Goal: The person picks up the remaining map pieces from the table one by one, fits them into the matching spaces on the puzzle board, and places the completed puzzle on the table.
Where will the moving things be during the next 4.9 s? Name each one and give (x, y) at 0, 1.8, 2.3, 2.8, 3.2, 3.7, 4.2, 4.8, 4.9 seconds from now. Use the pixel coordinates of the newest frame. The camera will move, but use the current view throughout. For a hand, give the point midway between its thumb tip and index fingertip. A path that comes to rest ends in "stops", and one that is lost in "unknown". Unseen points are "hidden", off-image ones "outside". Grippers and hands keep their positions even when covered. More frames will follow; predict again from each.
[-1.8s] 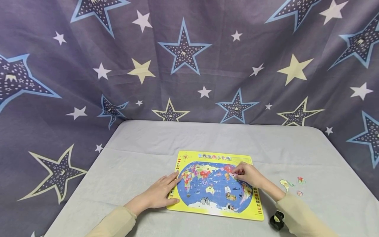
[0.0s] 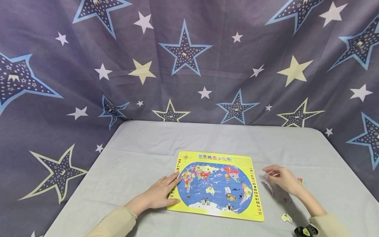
small green map piece: hidden (292, 185) (292, 184) (293, 185) (293, 185) (292, 185) (291, 183) (277, 182) (275, 181)
right hand: (259, 173) (286, 184) (287, 184) (286, 184) (286, 184) (286, 185) (286, 184) (272, 181) (270, 181)

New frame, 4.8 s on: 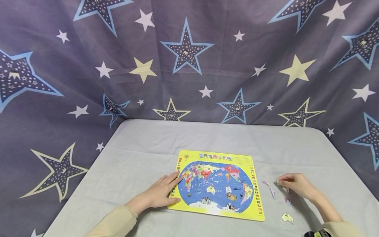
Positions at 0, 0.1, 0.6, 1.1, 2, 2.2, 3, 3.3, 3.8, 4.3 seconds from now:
small green map piece: (278, 182) (276, 181) (268, 179) (258, 178) (244, 177) (242, 177) (239, 179) stops
right hand: (273, 181) (271, 181) (262, 179) (254, 177) (239, 175) (237, 176) (234, 177) stops

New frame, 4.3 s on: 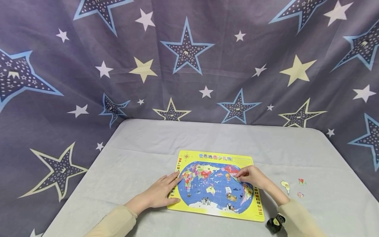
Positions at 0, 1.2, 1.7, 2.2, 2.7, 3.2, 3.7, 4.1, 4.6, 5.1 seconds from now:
right hand: (232, 178) (233, 178) (232, 178) (234, 177) (239, 179) (246, 180) (256, 180) (264, 181) (274, 183) (287, 187)

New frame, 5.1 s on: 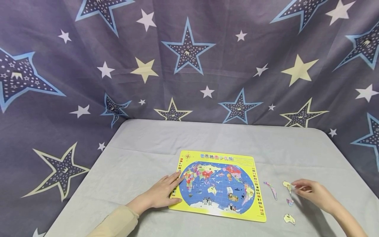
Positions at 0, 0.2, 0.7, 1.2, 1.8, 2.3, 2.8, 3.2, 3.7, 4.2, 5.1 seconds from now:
small pink multicolored map piece: (303, 195) (303, 195) (303, 195) (303, 195) (302, 195) (303, 195) (302, 195) (301, 194) (291, 191) (277, 189) (262, 185)
right hand: (289, 187) (292, 190) (295, 192) (295, 194) (296, 194) (295, 195) (294, 195) (293, 193) (284, 190) (269, 186) (255, 183)

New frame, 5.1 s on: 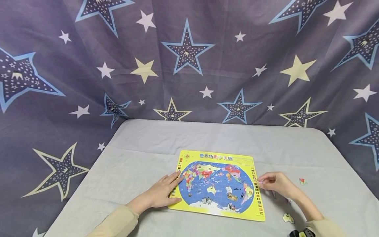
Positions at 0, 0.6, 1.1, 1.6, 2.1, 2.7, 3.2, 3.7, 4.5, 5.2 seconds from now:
small pink multicolored map piece: (261, 184) (252, 183) (249, 185) stops
right hand: (254, 183) (248, 182) (244, 184) (243, 184) (243, 185) (243, 185) (243, 184) (244, 185) (242, 182) (247, 182)

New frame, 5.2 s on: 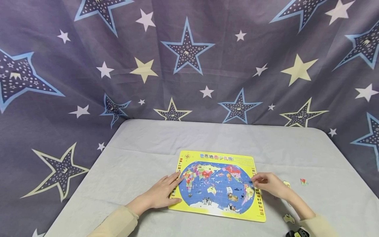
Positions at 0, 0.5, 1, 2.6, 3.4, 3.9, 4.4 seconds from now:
right hand: (247, 182) (255, 182) (263, 184) (269, 190) (265, 188) stops

